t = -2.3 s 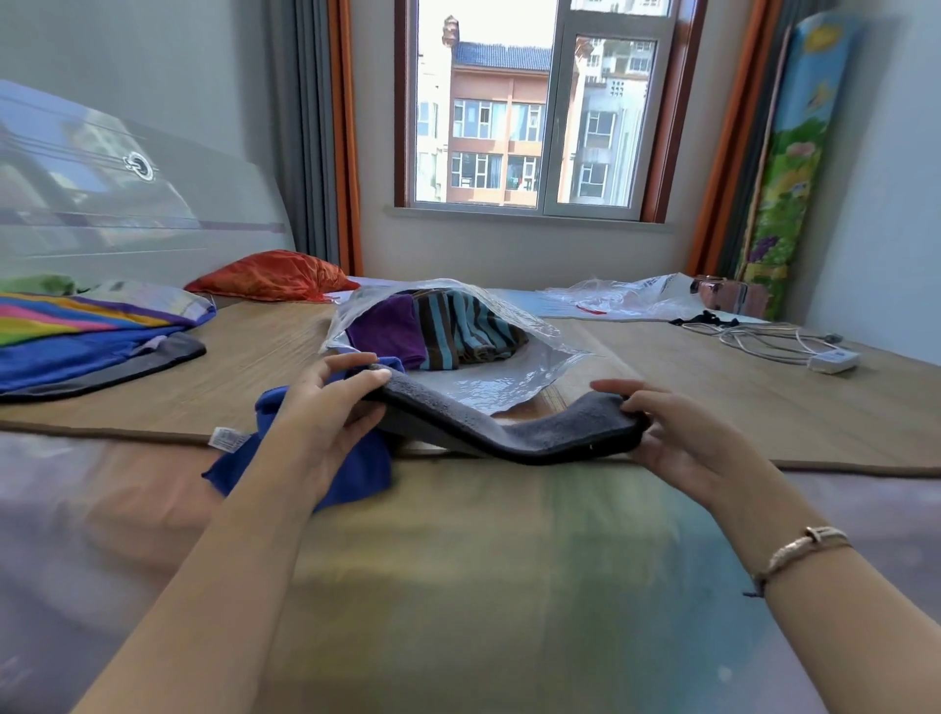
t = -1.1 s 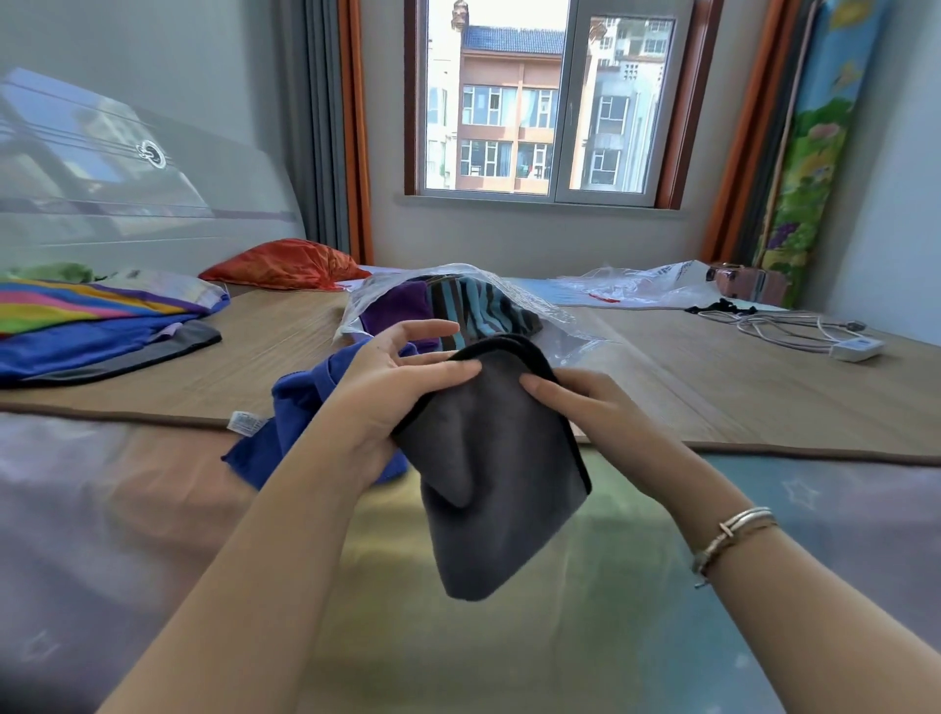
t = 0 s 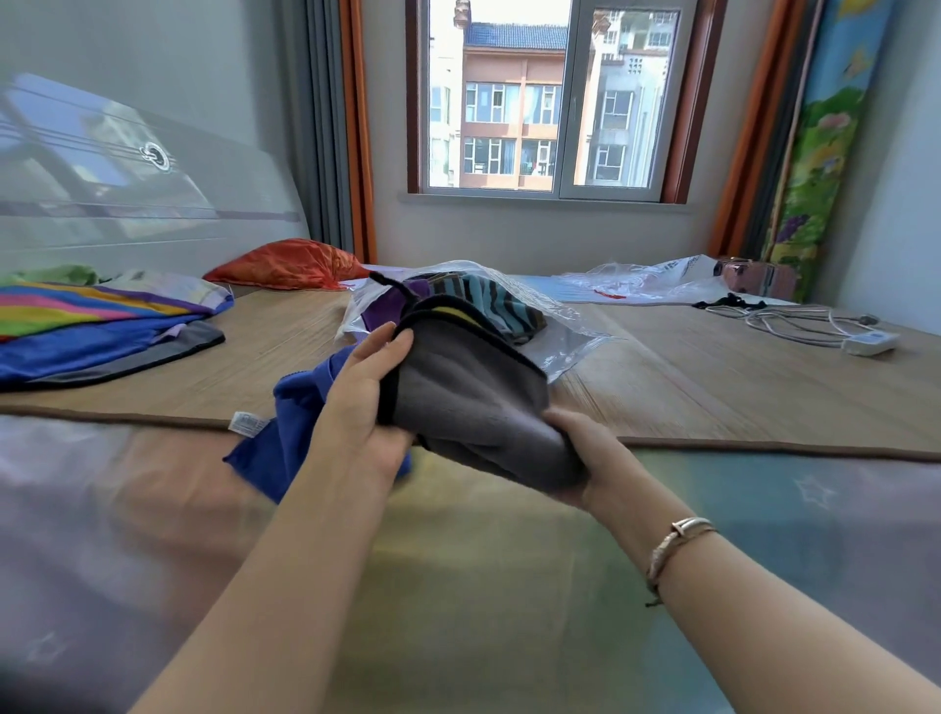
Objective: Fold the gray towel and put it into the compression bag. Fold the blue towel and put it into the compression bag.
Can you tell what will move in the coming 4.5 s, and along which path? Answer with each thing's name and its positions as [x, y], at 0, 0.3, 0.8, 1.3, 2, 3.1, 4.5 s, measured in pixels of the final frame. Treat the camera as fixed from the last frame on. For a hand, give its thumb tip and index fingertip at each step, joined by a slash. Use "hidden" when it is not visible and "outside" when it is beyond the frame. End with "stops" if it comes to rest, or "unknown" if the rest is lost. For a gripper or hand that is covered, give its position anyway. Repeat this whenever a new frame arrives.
gray towel with black trim: [470, 395] [465, 386] [483, 438] [482, 390] [466, 336] [465, 321] [460, 313]
blue towel with white tag: [298, 427] [298, 427] [298, 427] [298, 427] [298, 427] [298, 427] [396, 457]
left hand: [420, 332]/[411, 314] [420, 322]/[434, 311] [448, 370]/[449, 377] [464, 344]/[454, 338] [447, 356]/[438, 342] [455, 375]/[438, 380] [364, 430]/[316, 412]
right hand: [530, 415]/[525, 426] [517, 394]/[466, 434] [541, 415]/[554, 359] [523, 344]/[513, 339] [481, 323]/[484, 304] [436, 345]/[448, 316] [413, 384]/[427, 396]

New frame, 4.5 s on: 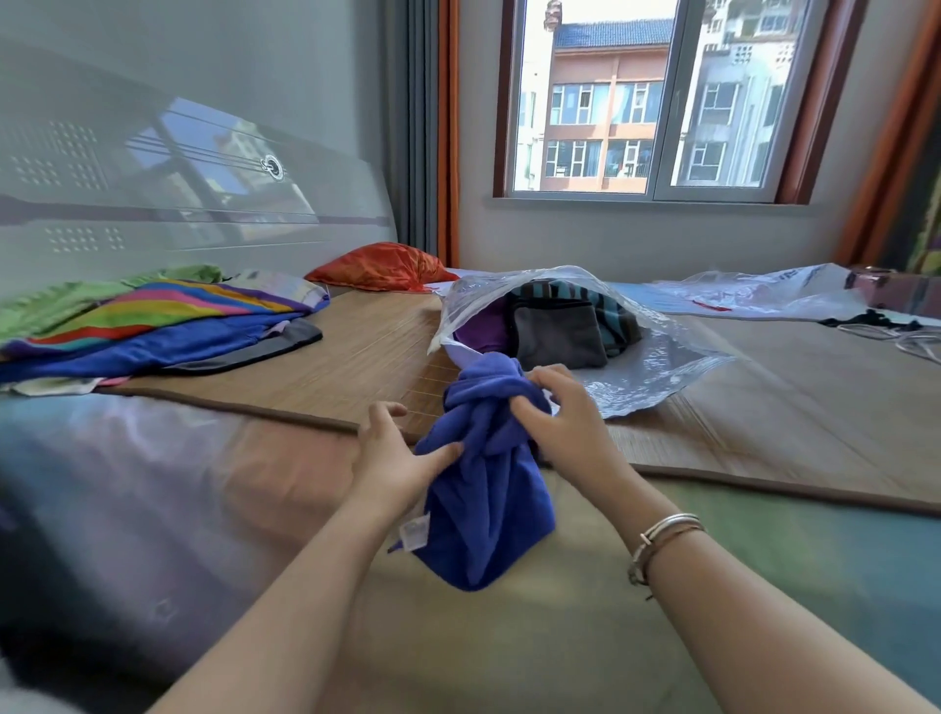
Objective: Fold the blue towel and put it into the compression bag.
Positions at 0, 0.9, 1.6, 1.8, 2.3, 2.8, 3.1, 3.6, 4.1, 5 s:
blue towel with white tag: [482, 471] [575, 551] [580, 476] [581, 425] [581, 501] [565, 489] [567, 519] [565, 503] [560, 503] [567, 489]
left hand: [458, 444]/[410, 420] [568, 475]/[560, 482] [441, 311]/[454, 314] [415, 266]/[428, 272] [433, 315]/[442, 312] [447, 339]/[451, 332] [461, 415]/[444, 388] [467, 530]/[451, 526] [500, 575]/[470, 566] [452, 561]/[437, 559]
right hand: [513, 400]/[527, 414] [586, 487]/[636, 489] [817, 338]/[777, 342] [866, 296]/[833, 295] [792, 319]/[795, 314] [694, 340]/[691, 327] [664, 415]/[660, 394] [722, 479]/[721, 484] [703, 580]/[687, 556] [726, 554]/[751, 555]

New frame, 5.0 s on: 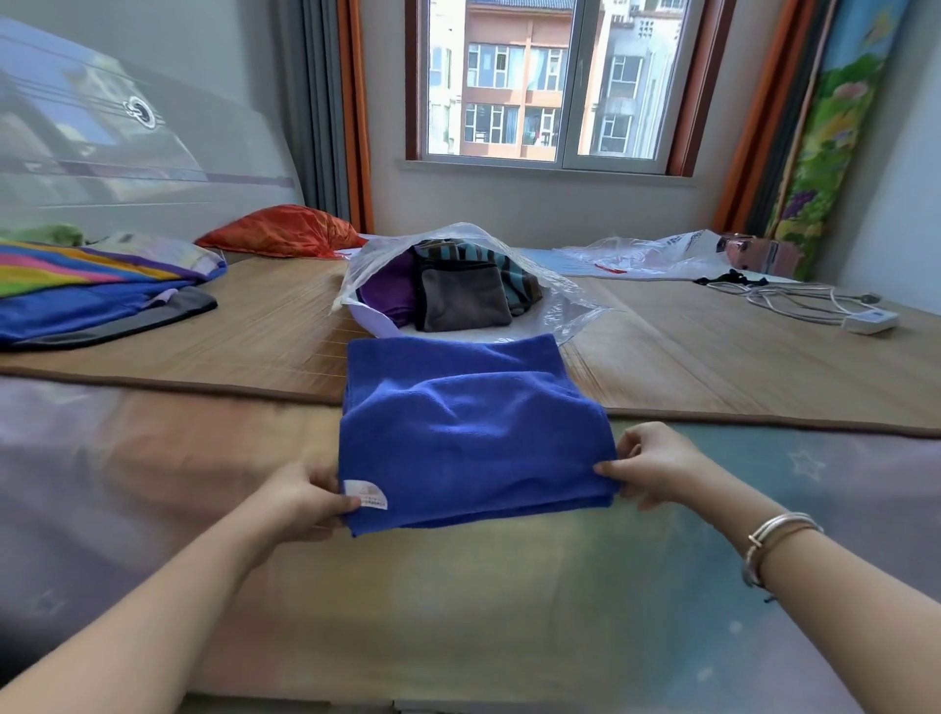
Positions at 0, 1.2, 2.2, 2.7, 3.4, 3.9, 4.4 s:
blue towel with white tag: [470, 434] [473, 390] [471, 395] [477, 425] [481, 438] [465, 428] [448, 404]
left hand: [359, 506]/[344, 506] [339, 378]/[331, 358] [281, 235]/[267, 210] [342, 366]/[339, 354] [369, 428]/[353, 438] [431, 382]/[419, 384] [416, 367]/[407, 358]
right hand: [597, 470]/[614, 469] [612, 377]/[635, 365] [648, 248]/[635, 256] [593, 374]/[559, 347] [577, 426]/[591, 442] [494, 367]/[495, 346] [496, 364]/[466, 346]

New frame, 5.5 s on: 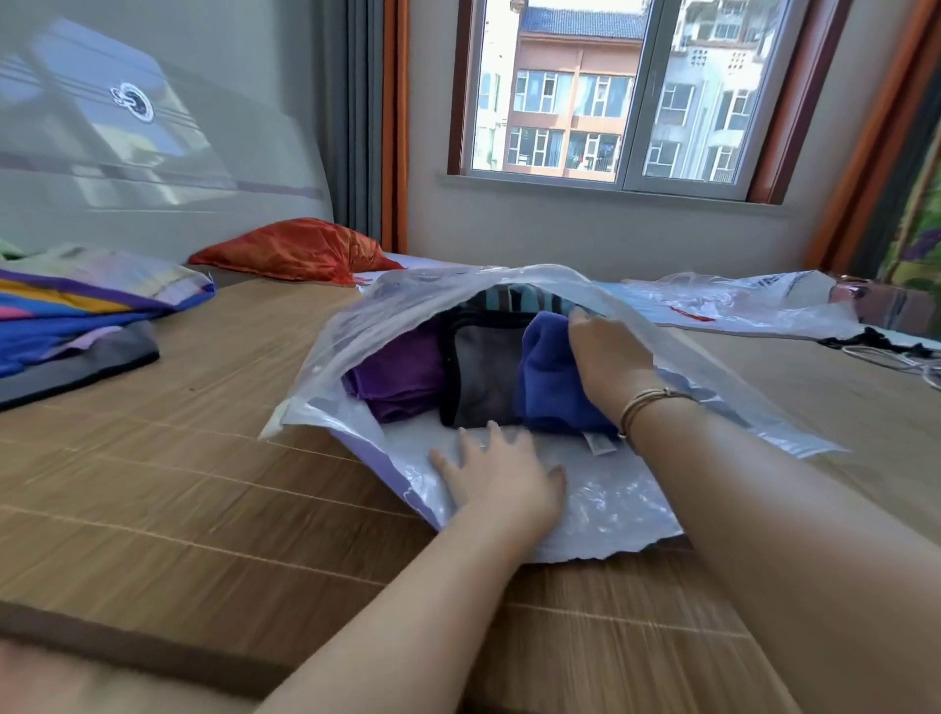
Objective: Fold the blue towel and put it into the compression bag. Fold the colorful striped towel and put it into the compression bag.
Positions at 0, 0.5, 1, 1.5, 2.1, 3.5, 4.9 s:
blue towel with white tag: [559, 375] [564, 356] [567, 353] [567, 366] stops
rainbow striped towel: [73, 289] [73, 289] [73, 289] [73, 289] [73, 289] outside outside
plain blue towel: [44, 339] [44, 339] [44, 339] [44, 339] [44, 339] [23, 421] outside
left hand: [553, 462]/[520, 433] [559, 479]/[525, 433] [551, 477]/[522, 444] [211, 520]/[258, 525] outside outside outside
right hand: [586, 336]/[584, 328] [506, 408]/[527, 347] [530, 412]/[533, 350] [327, 506]/[311, 434] outside/[57, 403] [90, 407]/[123, 395] outside

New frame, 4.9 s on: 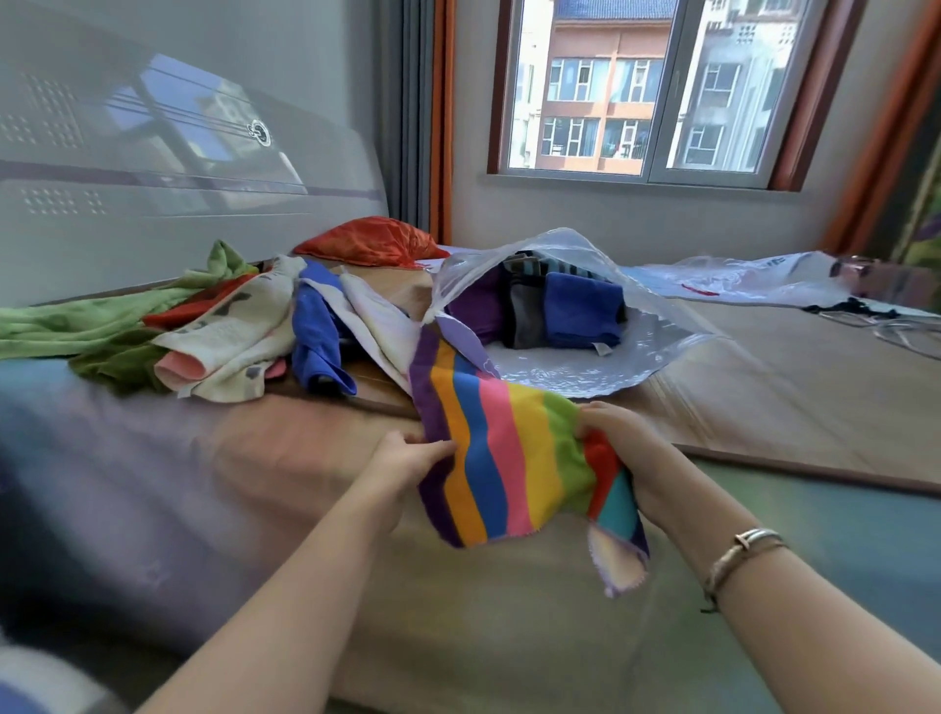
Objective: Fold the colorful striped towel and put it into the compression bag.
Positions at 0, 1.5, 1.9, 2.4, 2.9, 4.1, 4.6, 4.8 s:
rainbow striped towel: [507, 449] [373, 509] [344, 501] [408, 486] [520, 490] [510, 484] [510, 500] [513, 500]
left hand: [456, 442]/[447, 443] [331, 486]/[324, 485] [310, 455]/[278, 481] [361, 416]/[362, 416] [489, 464]/[480, 470] [453, 487]/[479, 452] [474, 457]/[471, 458] [465, 435]/[465, 437]
right hand: [561, 433]/[560, 426] [376, 430]/[337, 404] [347, 412]/[338, 393] [536, 388]/[526, 396] [662, 441]/[659, 431] [567, 426]/[565, 421] [498, 474]/[515, 461] [502, 467]/[511, 458]

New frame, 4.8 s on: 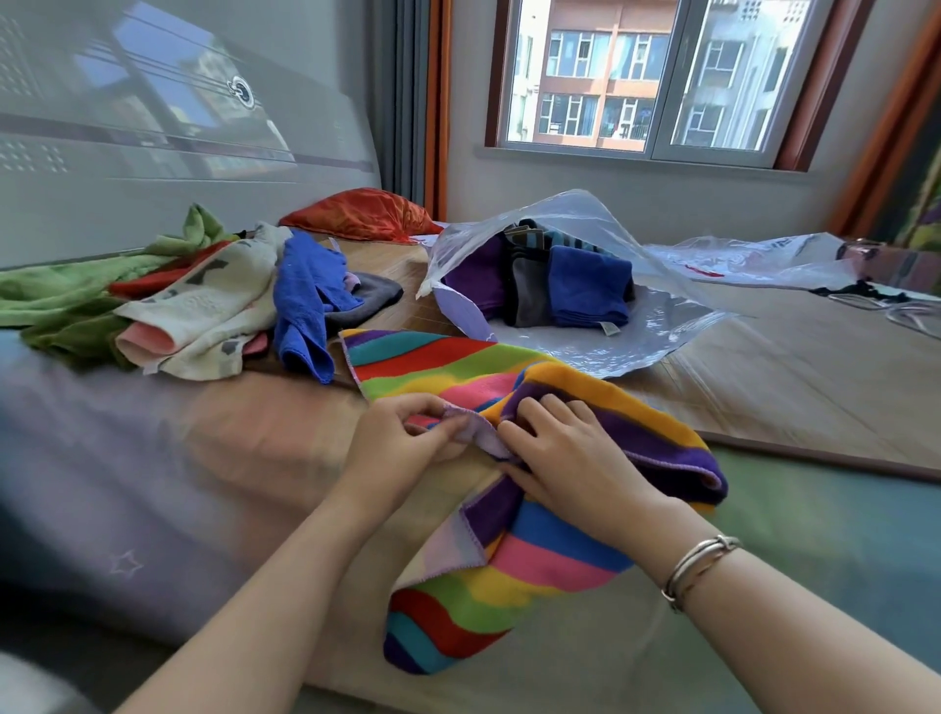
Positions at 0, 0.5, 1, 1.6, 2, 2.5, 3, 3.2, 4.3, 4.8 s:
rainbow striped towel: [522, 493] [518, 487] [519, 503] [522, 499] [516, 501] [538, 486] [632, 365] [644, 325] [640, 449] [603, 486]
left hand: [467, 420]/[466, 421] [426, 427]/[439, 423] [450, 388]/[459, 391] [484, 406]/[486, 395] [480, 398]/[466, 381] [494, 428]/[472, 399] [509, 360]/[463, 357] [518, 285]/[444, 317] [454, 350]/[409, 322] [451, 367]/[429, 341]
right hand: [507, 455]/[517, 445] [532, 493]/[510, 472] [494, 454]/[497, 449] [499, 409]/[500, 411] [501, 403]/[510, 402] [552, 345]/[556, 351] [725, 112]/[728, 118] [851, 73]/[849, 86] [795, 268]/[796, 277] [668, 396]/[688, 349]

